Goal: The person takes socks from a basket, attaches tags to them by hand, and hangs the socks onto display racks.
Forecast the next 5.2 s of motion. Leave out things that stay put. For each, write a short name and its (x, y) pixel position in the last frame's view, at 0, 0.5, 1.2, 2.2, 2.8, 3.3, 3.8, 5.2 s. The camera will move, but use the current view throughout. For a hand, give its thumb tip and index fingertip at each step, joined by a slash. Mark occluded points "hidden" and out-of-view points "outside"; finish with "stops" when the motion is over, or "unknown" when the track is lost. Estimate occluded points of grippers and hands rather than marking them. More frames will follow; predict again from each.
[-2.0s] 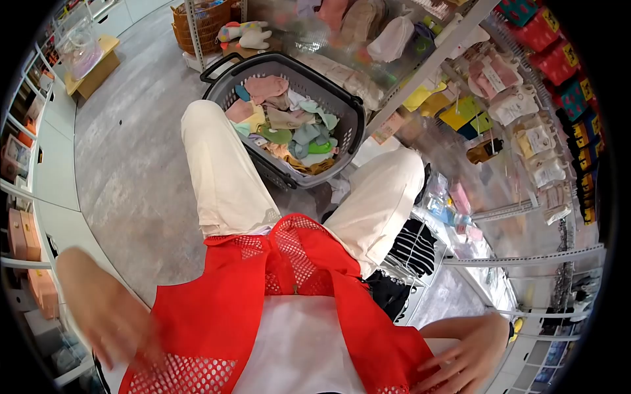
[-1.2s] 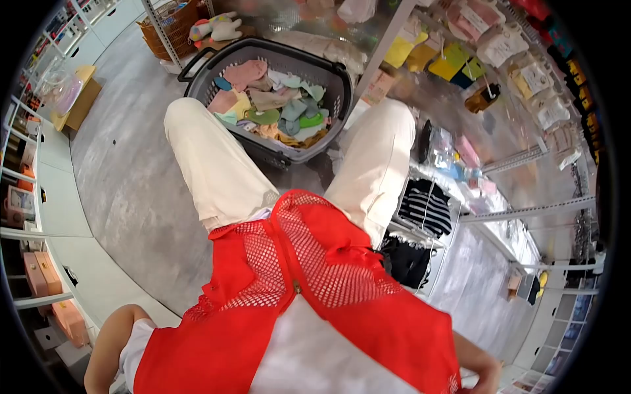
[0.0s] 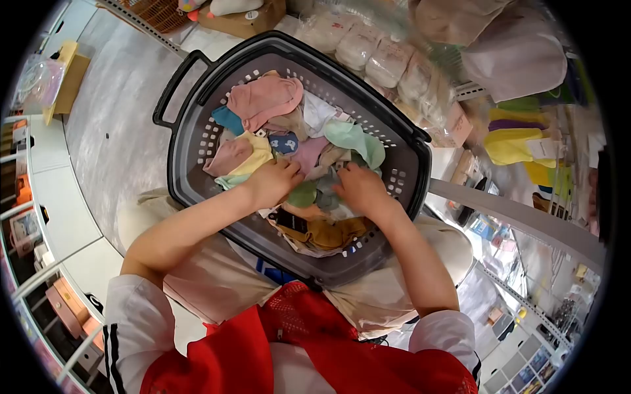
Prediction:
green patterned socks: (303, 194) (305, 156) (393, 153) (324, 155) (329, 156) (356, 170) (359, 148) (367, 181)
left hand: (285, 194)/(300, 177) (284, 160)/(303, 138) (318, 144)/(322, 128) (336, 145)/(346, 130) (336, 149)/(341, 132) (341, 180)/(346, 162) (345, 192)/(357, 185) (337, 212)/(351, 199)
right hand: (336, 189)/(344, 181) (309, 184)/(320, 162) (443, 169)/(438, 154) (375, 130)/(390, 97) (413, 120)/(412, 119) (445, 116)/(436, 112) (410, 108)/(411, 99) (448, 148)/(440, 143)

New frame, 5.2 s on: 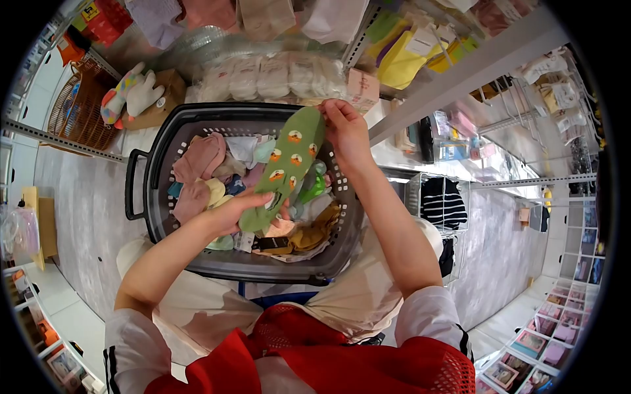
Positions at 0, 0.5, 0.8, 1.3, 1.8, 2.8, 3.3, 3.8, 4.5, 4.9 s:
green patterned socks: (287, 167) (273, 140) (269, 137) (267, 150) (272, 159) (298, 143) (304, 131) (295, 111) (230, 150) (244, 147)
left hand: (274, 201)/(288, 189) (250, 172)/(237, 126) (244, 169)/(234, 125) (255, 184)/(279, 172) (252, 181)/(281, 185) (260, 184)/(264, 170) (262, 175)/(261, 157) (232, 127)/(233, 103) (240, 134)/(243, 109) (232, 123)/(239, 125)
right hand: (330, 102)/(323, 104) (330, 101)/(321, 97) (325, 106)/(321, 91) (310, 108)/(309, 95) (309, 109)/(310, 101) (318, 97)/(317, 88) (319, 91)/(320, 82) (308, 55)/(309, 45) (240, 94)/(237, 82) (241, 90)/(234, 85)

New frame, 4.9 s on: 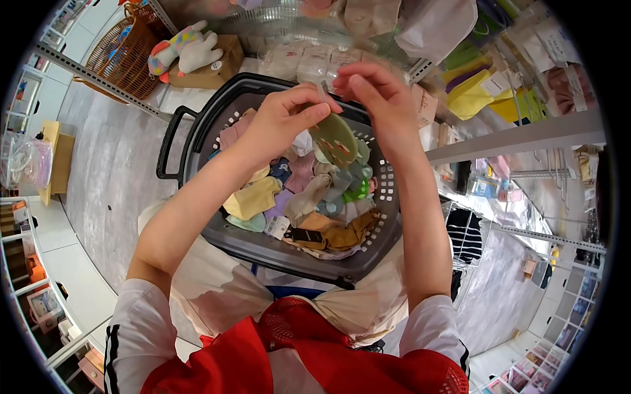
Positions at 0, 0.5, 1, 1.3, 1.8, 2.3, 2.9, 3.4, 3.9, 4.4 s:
green patterned socks: (333, 138) (297, 170) (318, 165) (301, 168) (300, 145) (333, 190) (536, 244) (549, 171) (537, 156) (544, 147)
left hand: (328, 110)/(332, 114) (302, 127)/(295, 130) (297, 126)/(299, 127) (290, 121)/(286, 119) (294, 86)/(310, 81) (337, 163)/(337, 164) (427, 225)/(432, 220) (416, 218)/(419, 218) (414, 219)/(416, 216) (410, 218)/(416, 216)
right hand: (351, 80)/(340, 72) (318, 112)/(291, 86) (300, 117)/(292, 94) (295, 122)/(292, 121) (312, 104)/(315, 104) (382, 156)/(380, 150) (558, 240)/(556, 235) (562, 169)/(560, 166) (555, 142)/(554, 141) (510, 176)/(508, 174)

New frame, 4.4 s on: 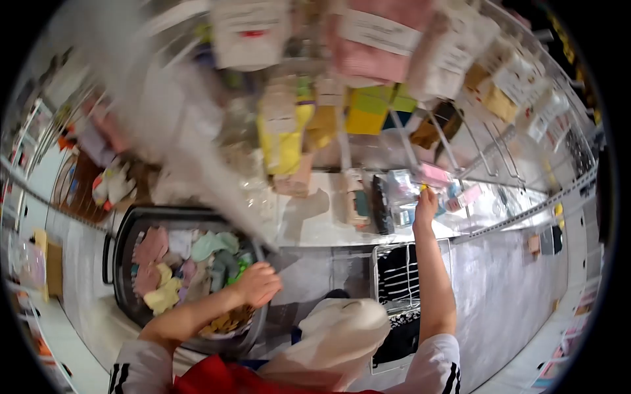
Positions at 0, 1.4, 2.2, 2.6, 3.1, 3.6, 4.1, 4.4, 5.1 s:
mint green socks: (213, 244) (155, 238) (125, 236) (111, 222) (109, 248) stops
beige socks: (199, 281) (199, 281) (199, 281) (200, 289) (167, 252) (151, 245) (154, 238) (154, 249) (153, 245)
left hand: (273, 291)/(279, 288) (139, 239)/(154, 229) (116, 219)/(124, 214) (108, 215)/(117, 209) (134, 229)/(139, 219) (137, 246)/(138, 234) (130, 233)/(141, 229) (134, 237)/(146, 236) (138, 236)/(148, 235)
right hand: (424, 187)/(423, 186) (152, 234)/(144, 221) (144, 237)/(151, 246) (192, 259)/(194, 257) (153, 244)/(155, 243) (152, 244)/(152, 236) (153, 230)/(156, 223) (149, 241)/(148, 227) (151, 233)/(150, 225)

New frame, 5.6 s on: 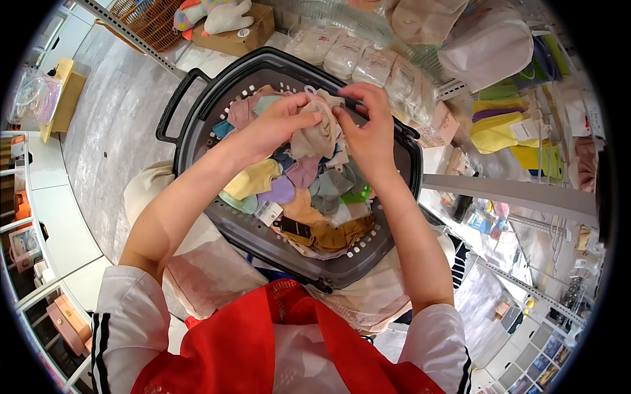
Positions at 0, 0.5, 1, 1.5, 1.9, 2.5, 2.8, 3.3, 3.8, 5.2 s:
beige socks: (317, 128) (319, 119) (345, 124) (344, 109) (339, 117) (326, 106) (324, 119) (315, 127) (346, 123) (312, 116)
left hand: (323, 115)/(330, 109) (321, 111)/(317, 107) (328, 131)/(331, 127) (322, 118)/(325, 112) (317, 100)/(331, 114) (303, 99)/(311, 105) (314, 99)/(319, 97) (308, 99)/(313, 100) (323, 121)/(328, 113) (304, 89)/(314, 98)
right hand: (340, 110)/(349, 92) (341, 103)/(340, 97) (380, 89)/(377, 85) (379, 87)/(377, 77) (352, 97)/(347, 89) (353, 96)/(356, 99) (337, 106)/(343, 105) (321, 108)/(334, 114) (373, 86)/(365, 91) (330, 109)/(338, 104)

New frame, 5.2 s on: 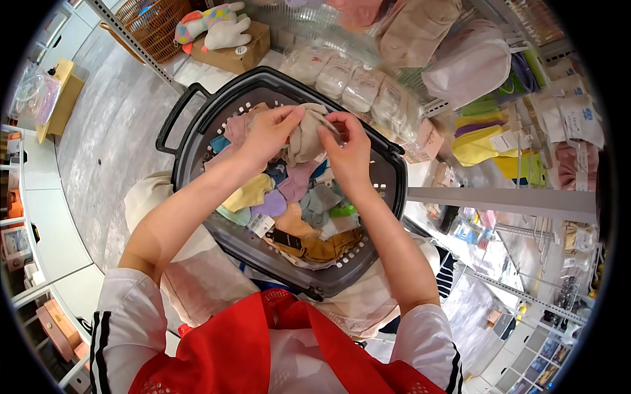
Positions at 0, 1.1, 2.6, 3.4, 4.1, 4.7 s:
beige socks: (306, 134) (313, 141) (314, 130) (327, 155) (320, 149) (322, 158)
left hand: (299, 109)/(308, 117) (314, 139)/(305, 130) (306, 131)/(299, 125) (317, 136)/(318, 142) (303, 113)/(307, 119) (313, 123)/(314, 131)
right hand: (322, 128)/(329, 123) (330, 122)/(331, 121) (325, 124)/(323, 117) (325, 124)/(320, 126) (332, 113)/(321, 120) (323, 119)/(319, 122)

